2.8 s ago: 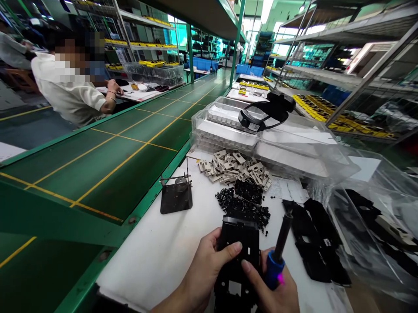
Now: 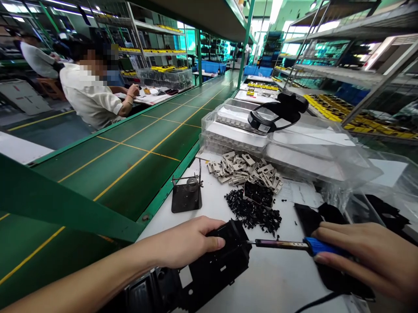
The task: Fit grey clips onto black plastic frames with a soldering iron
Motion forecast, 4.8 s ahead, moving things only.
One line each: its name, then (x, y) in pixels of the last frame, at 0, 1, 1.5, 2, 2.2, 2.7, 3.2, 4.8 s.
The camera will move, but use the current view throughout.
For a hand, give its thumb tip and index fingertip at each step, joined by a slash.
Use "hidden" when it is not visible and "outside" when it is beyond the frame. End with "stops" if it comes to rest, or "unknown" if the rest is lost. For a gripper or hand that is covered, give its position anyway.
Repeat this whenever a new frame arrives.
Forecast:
blue-handled soldering iron: (310, 246) (318, 257) (323, 263) (330, 271) (333, 272) (334, 273) (307, 265) (301, 259)
black plastic frame: (210, 268) (221, 278) (221, 278) (221, 287) (223, 288) (222, 288) (217, 269) (219, 275)
left hand: (229, 244)/(234, 250) (241, 260)/(244, 269) (242, 260)/(247, 260) (243, 268)/(245, 273) (245, 273)/(248, 278) (243, 273)/(246, 268) (236, 249)/(243, 245) (240, 255)/(244, 263)
right hand: (312, 256)/(316, 257) (325, 269)/(340, 276) unknown

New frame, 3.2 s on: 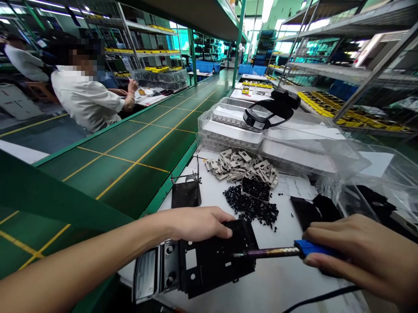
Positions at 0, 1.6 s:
left hand: (234, 238)/(241, 236) (238, 243)/(243, 251)
right hand: (308, 257)/(321, 265) (299, 251)/(318, 261)

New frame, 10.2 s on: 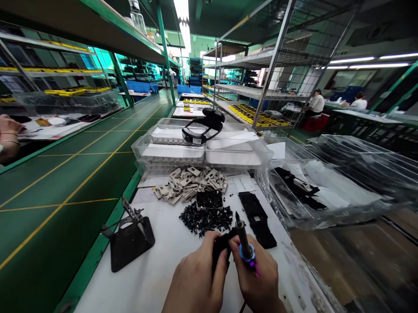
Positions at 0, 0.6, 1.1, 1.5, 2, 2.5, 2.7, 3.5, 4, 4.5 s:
blue-handled soldering iron: (246, 251) (242, 247) (243, 246) (243, 247) (236, 250) (247, 231) (240, 233) (240, 225) (219, 244) (218, 247)
black plastic frame: (221, 256) (220, 254) (220, 253) (221, 254) (217, 260) (218, 289) (217, 291) (134, 310) outside outside
left hand: (220, 251)/(226, 244) (219, 247)/(224, 243) (219, 247)/(224, 242) (220, 248)/(226, 243) (216, 253)/(221, 257) (215, 255)/(216, 260) (216, 257)/(226, 266) (146, 272)/(146, 290) outside outside
right hand: (238, 249)/(231, 247) (235, 247)/(228, 246) (234, 245)/(227, 246) (234, 246)/(228, 246) (230, 254)/(226, 256) (227, 245)/(235, 244) (224, 248)/(231, 256) (230, 234)/(236, 239) (217, 259)/(229, 252) (216, 259)/(230, 254)

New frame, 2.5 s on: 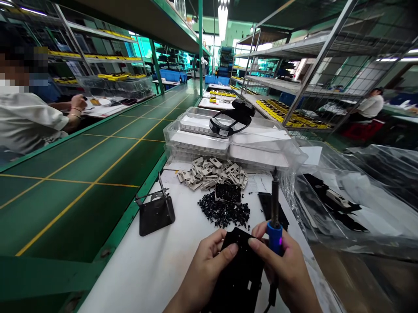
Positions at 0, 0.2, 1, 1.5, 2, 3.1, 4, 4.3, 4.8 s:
blue-handled soldering iron: (274, 230) (267, 229) (266, 222) (239, 235) (238, 237) (238, 241) (247, 234) (245, 241) (245, 243)
black plastic frame: (238, 275) (238, 277) (163, 268) (151, 290) (152, 290) (154, 301) (153, 302) (156, 302) (157, 302)
left hand: (239, 243)/(237, 248) (238, 246)/(246, 257) (175, 241)/(172, 255) (166, 293)/outside (169, 292)/outside (163, 312)/outside (170, 301)/outside (172, 303)/outside (172, 300)/outside
right hand: (252, 238)/(258, 239) (249, 239)/(253, 249) (254, 228)/(258, 234) (237, 248)/(249, 245) (236, 248)/(249, 247) (238, 250)/(249, 252) (246, 245)/(261, 250) (242, 251)/(255, 254) (244, 252)/(255, 255)

